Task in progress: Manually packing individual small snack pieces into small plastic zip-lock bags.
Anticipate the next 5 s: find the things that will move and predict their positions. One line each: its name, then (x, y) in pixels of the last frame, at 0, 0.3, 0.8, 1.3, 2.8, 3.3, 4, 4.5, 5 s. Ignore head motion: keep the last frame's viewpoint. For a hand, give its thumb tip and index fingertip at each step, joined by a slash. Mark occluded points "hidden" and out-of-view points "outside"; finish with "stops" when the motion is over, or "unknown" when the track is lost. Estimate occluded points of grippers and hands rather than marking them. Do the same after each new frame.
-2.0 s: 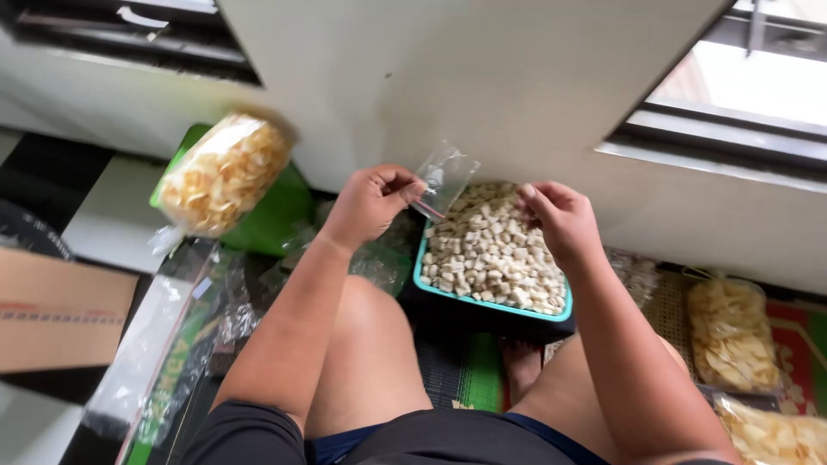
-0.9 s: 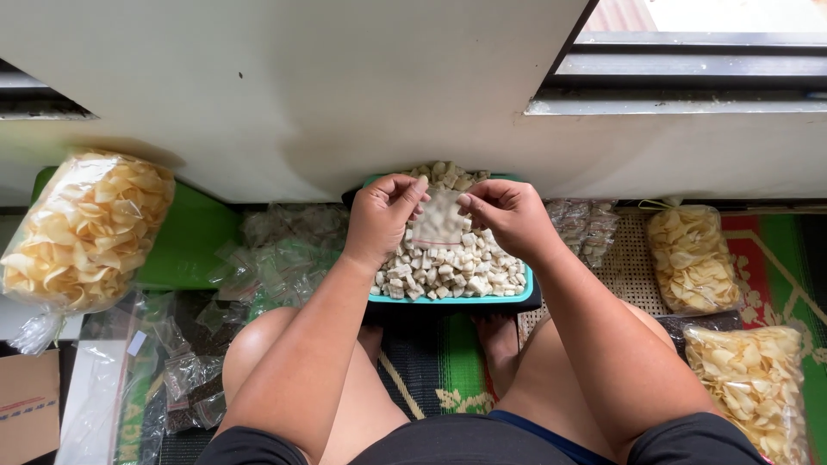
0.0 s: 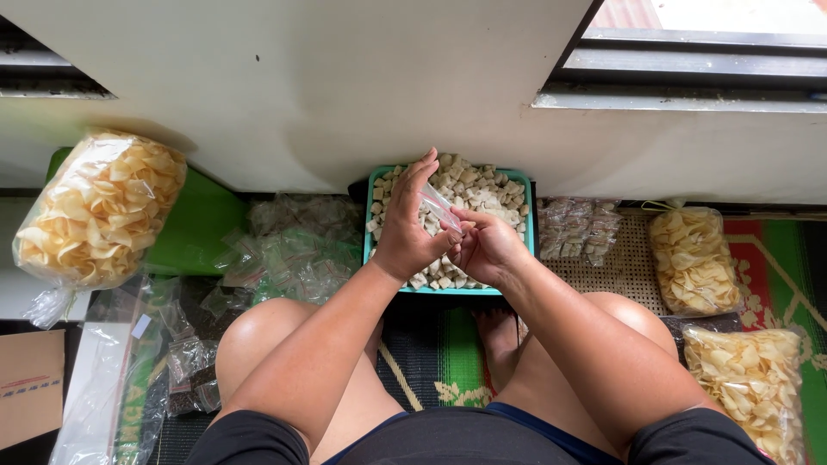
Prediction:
small clear zip-lock bag: (439, 207) (427, 206) (426, 225) (424, 239) (392, 201) (397, 202) (420, 225) (425, 229) (426, 243)
small pale snack piece: hidden hidden hidden hidden (470, 257) (472, 256) (475, 228) (455, 218) (440, 237)
left hand: (462, 225)/(440, 163) (454, 220)/(431, 174) (447, 237)/(433, 212) (443, 246)/(441, 227) (421, 204)/(410, 194) (424, 204)/(414, 195) (441, 234)/(434, 219) (444, 234)/(438, 223) (445, 253)/(439, 234)
right hand: (453, 206)/(465, 224) (454, 209)/(447, 223) (463, 225)/(441, 217) (457, 251)/(427, 242) (469, 268)/(477, 252) (471, 267)/(476, 252) (477, 236)/(481, 231) (462, 227)/(464, 212) (446, 245)/(449, 231)

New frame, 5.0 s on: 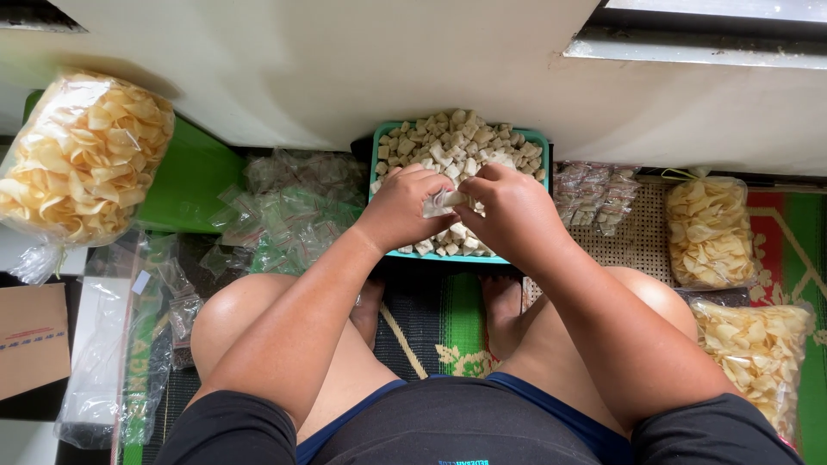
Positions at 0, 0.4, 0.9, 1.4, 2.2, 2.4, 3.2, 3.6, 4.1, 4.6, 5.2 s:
small clear zip-lock bag: (437, 204) (436, 208) (438, 206) (437, 209) (451, 207) (459, 196) (454, 194) (450, 196) (447, 189) (450, 206) (432, 194)
small pale snack piece: (454, 199) (439, 204) (436, 203) (436, 209) (444, 214) (445, 196) (439, 193) (436, 192) (442, 181) (446, 209) (425, 202)
left hand: (457, 216)/(451, 195) (454, 219)/(448, 203) (456, 224)/(452, 201) (454, 217)/(457, 209) (468, 235)/(456, 189) (452, 212)/(445, 191) (451, 203)/(448, 186) (448, 204)/(445, 175) (441, 186)/(435, 168) (453, 226)/(461, 184) (454, 212)/(441, 180)
right hand: (460, 208)/(464, 192) (449, 212)/(449, 196) (448, 203)/(450, 191) (443, 203)/(447, 195) (474, 212)/(467, 218) (487, 201)/(475, 208) (478, 208)/(480, 213) (469, 212)/(470, 217) (472, 193)/(468, 196) (455, 213)/(463, 206) (480, 181)/(473, 166)

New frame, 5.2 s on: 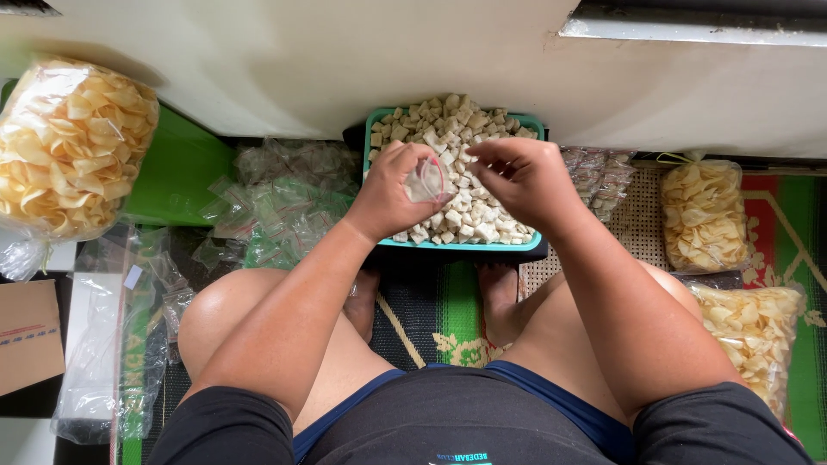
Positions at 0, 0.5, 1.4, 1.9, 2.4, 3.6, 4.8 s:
small clear zip-lock bag: (425, 180) (406, 169) (397, 167) (408, 178) (432, 196) (459, 175) (455, 178)
small pale snack piece: (419, 189) (397, 181) (388, 179) (400, 188) hidden (442, 165) (437, 168)
small pale snack piece: hidden hidden (448, 202) (462, 171) (441, 189) (452, 181) (448, 180)
left hand: (448, 198)/(434, 166) (438, 184)/(414, 150) (429, 181)/(404, 146) (435, 193)/(416, 159) (460, 213)/(445, 181) (444, 178)/(443, 175) (452, 189)/(445, 187)
right hand: (474, 166)/(467, 151) (456, 230)/(453, 218) (455, 209)/(455, 206) (467, 178)/(473, 171) (454, 197)/(455, 186) (472, 185)/(478, 189) (458, 183)/(462, 173)

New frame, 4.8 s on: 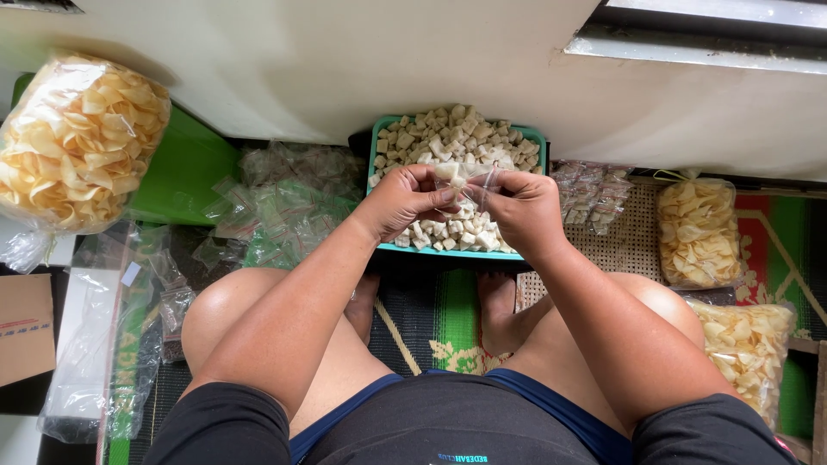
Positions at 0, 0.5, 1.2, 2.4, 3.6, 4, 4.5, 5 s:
small clear zip-lock bag: (464, 182) (466, 180) (455, 186) (456, 198) (449, 202) (448, 202) (456, 213) (433, 189)
small pale snack piece: (456, 183) (458, 180) (446, 188) (442, 200) (439, 203) (439, 204) hidden hidden
left hand: (461, 192)/(453, 190) (449, 188)/(454, 177) (438, 163)/(454, 175) (437, 168)/(454, 181) (442, 178)/(449, 185) (440, 181)/(448, 188) (472, 239)/(479, 184) (457, 209)/(447, 185)
right hand: (466, 187)/(471, 177) (468, 185)/(475, 177) (464, 192)/(467, 195) (468, 201)/(481, 208) (462, 217)/(465, 217) (466, 212)/(467, 214) (461, 213)/(463, 213) (494, 183)/(490, 180)

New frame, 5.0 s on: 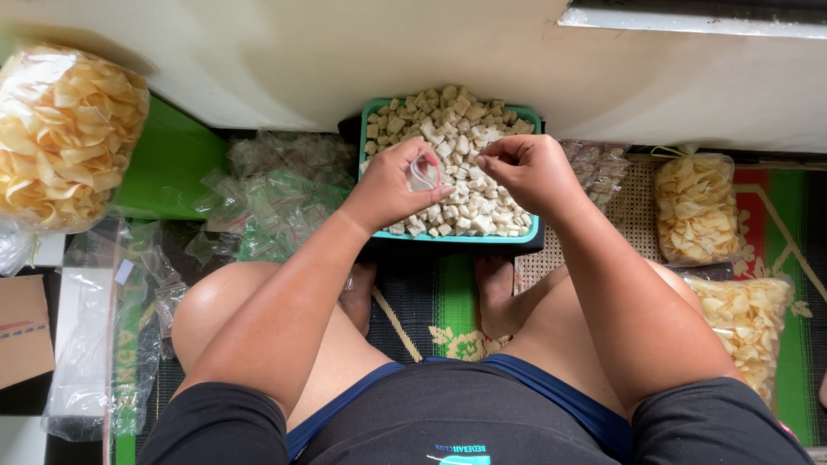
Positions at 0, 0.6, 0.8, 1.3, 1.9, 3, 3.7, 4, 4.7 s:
small clear zip-lock bag: (423, 174) (404, 177) (404, 175) (403, 174) (417, 183) (424, 193) (411, 176) (376, 153) (359, 155)
small pale snack piece: hidden hidden hidden (485, 201) (468, 173) (426, 190) (410, 180) (375, 159) (359, 162)
left hand: (448, 194)/(437, 169) (433, 190)/(420, 169) (434, 190)/(420, 168) (434, 194)/(417, 162) (441, 203)/(428, 168) (441, 205)/(428, 185) (435, 184)/(416, 170) (400, 164)/(380, 143) (387, 166)/(363, 139)
right hand: (486, 166)/(481, 163) (481, 224)/(481, 215) (482, 227)/(478, 216) (480, 207)/(483, 202) (473, 174)/(478, 166) (438, 203)/(433, 197) (462, 166)/(444, 163) (477, 161)/(470, 151) (428, 204)/(428, 190)

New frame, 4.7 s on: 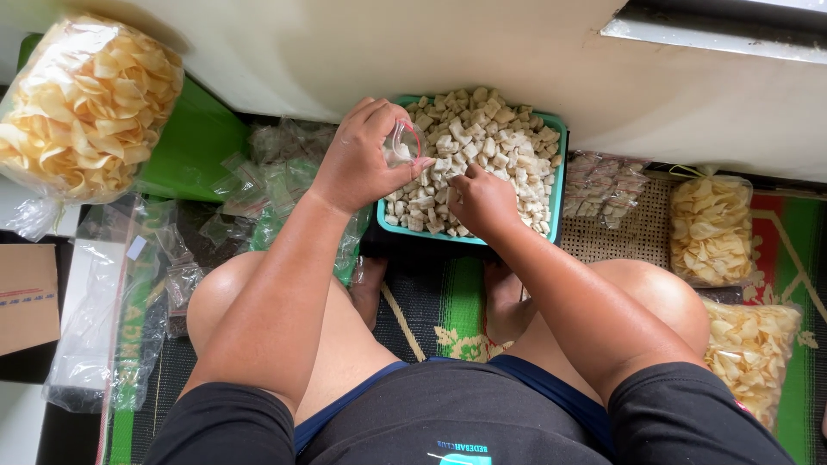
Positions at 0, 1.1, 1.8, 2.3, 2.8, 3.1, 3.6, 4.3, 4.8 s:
small clear zip-lock bag: (402, 146) (409, 148) (452, 148) (471, 170) (470, 173) (467, 171) (476, 172) (444, 149) (429, 146)
small pale snack piece: (402, 152) (409, 155) (448, 156) hidden hidden hidden hidden hidden hidden
small pale snack piece: hidden (484, 148) (488, 143) (479, 162) (471, 174) (470, 177) (474, 182) (440, 152) (426, 150)
left hand: (429, 159)/(408, 130) (436, 165)/(418, 132) (480, 167)/(459, 134) (487, 183)/(476, 166) (480, 185)/(477, 165) (486, 189)/(478, 165) (482, 200)/(479, 163) (459, 174)/(455, 136) (451, 167)/(447, 130)
right hand: (453, 202)/(454, 189) (480, 148)/(485, 143) (499, 145)/(504, 139) (485, 170)/(477, 160) (481, 175)/(473, 171) (500, 169)/(474, 164) (508, 169)/(474, 166) (544, 137)/(531, 119) (496, 163)/(502, 154)

